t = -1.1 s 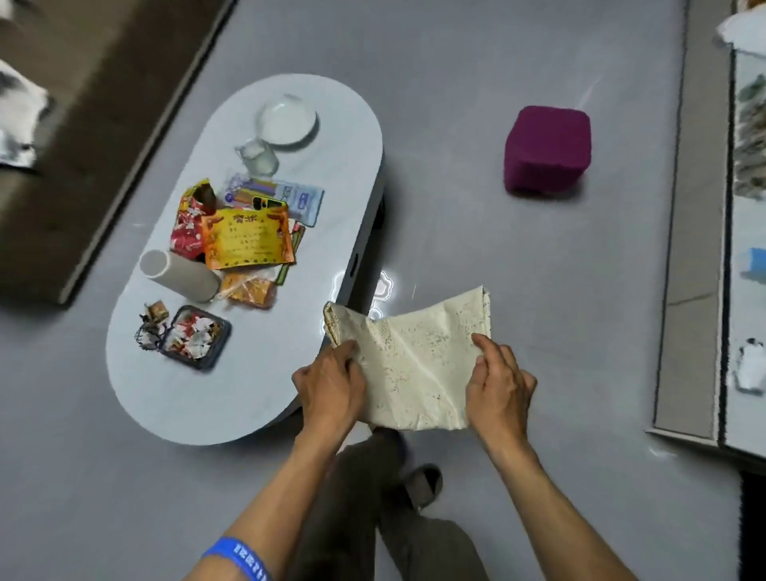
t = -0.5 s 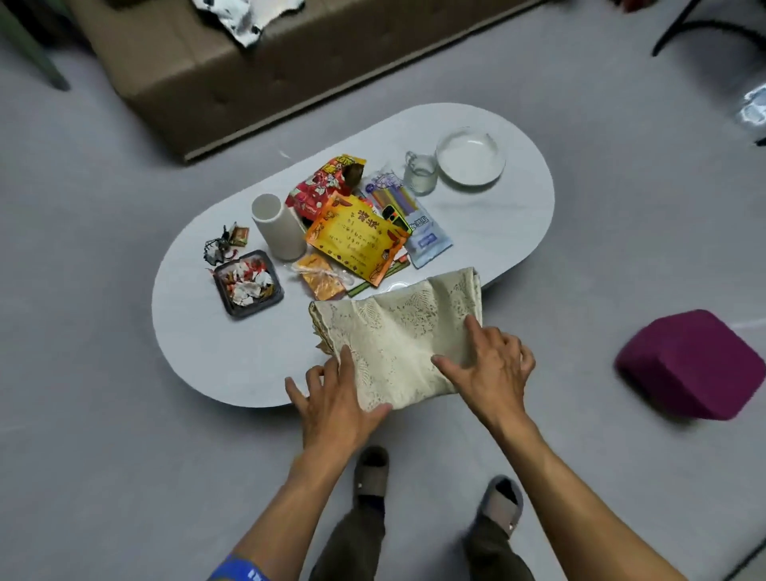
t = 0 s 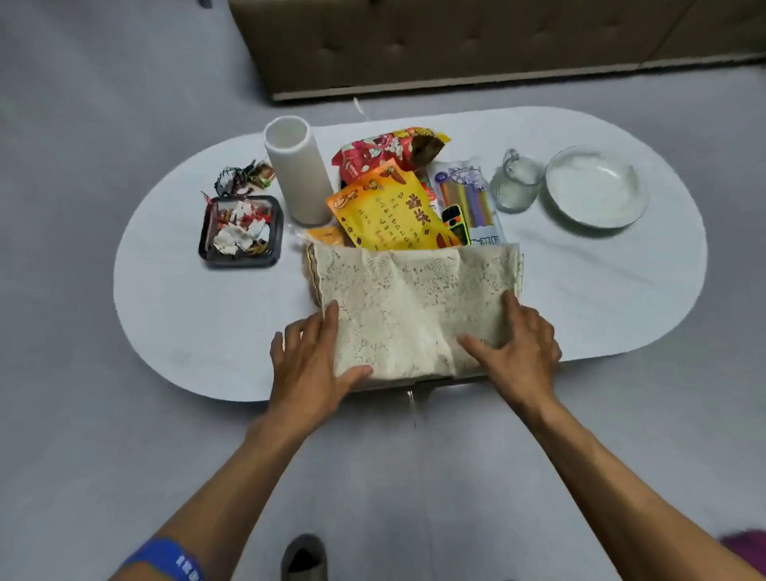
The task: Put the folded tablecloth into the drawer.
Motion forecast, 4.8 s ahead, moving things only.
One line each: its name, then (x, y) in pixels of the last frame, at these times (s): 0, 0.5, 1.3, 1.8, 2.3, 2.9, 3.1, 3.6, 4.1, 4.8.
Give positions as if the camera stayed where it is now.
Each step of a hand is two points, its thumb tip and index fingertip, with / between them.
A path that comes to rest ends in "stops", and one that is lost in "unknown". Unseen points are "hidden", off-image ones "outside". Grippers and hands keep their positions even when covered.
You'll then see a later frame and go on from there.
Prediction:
folded cream lace tablecloth: (414, 313) (409, 329) (419, 355) (419, 355) (419, 355) (419, 355) (419, 355) (419, 355) (419, 355) (413, 329)
white wooden drawer with black handle: (357, 558) (357, 558) (357, 558) (435, 502) (436, 489) (442, 500) (444, 481) (449, 482) (448, 455) (448, 455)
left hand: (369, 363)/(332, 304) (353, 361)/(331, 329) (386, 418)/(412, 395) (393, 424)/(414, 398) (410, 431)/(415, 400) (420, 445)/(413, 416) (413, 437)/(416, 416) (403, 423)/(401, 394) (387, 397)/(377, 367) (345, 340)/(322, 334)
right hand: (461, 333)/(505, 292) (473, 340)/(491, 312) (434, 422)/(431, 388) (426, 416)/(427, 394) (426, 415)/(428, 396) (442, 451)/(446, 442) (452, 435)/(456, 429) (440, 478)/(444, 463) (435, 476)/(435, 462) (477, 327)/(498, 322)

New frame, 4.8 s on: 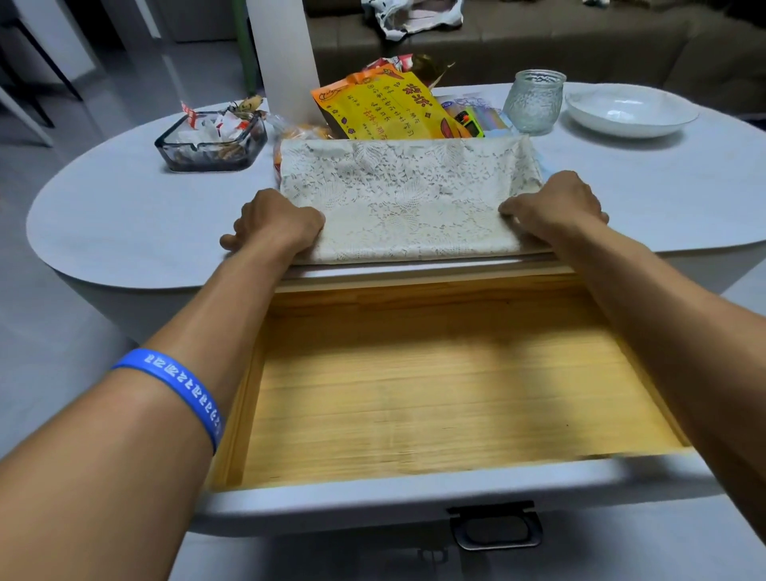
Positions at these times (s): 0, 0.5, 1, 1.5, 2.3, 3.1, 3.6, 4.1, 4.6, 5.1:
folded cream lace tablecloth: (410, 201) (410, 203) (412, 238) (448, 356) (445, 375) (456, 413) (456, 413) hidden hidden hidden
white wooden drawer with black handle: (473, 443) (473, 443) (473, 443) (473, 443) (473, 443) (491, 487) (473, 410) (450, 319) (444, 312) (445, 315)
left hand: (314, 217)/(283, 215) (295, 203)/(283, 196) (292, 234)/(303, 192) (319, 378)/(350, 341) (311, 387)/(350, 340) (423, 456)/(428, 336) (417, 395)/(428, 299) (375, 305)/(371, 239) (368, 298)/(354, 251) (353, 374)/(372, 317)
right hand: (505, 205)/(535, 201) (525, 187)/(539, 191) (552, 206)/(560, 215) (599, 310)/(599, 318) (553, 346)/(565, 342) (505, 486)/(465, 345) (484, 393)/(488, 278) (492, 298)/(509, 220) (492, 288)/(515, 253) (463, 386)/(456, 353)

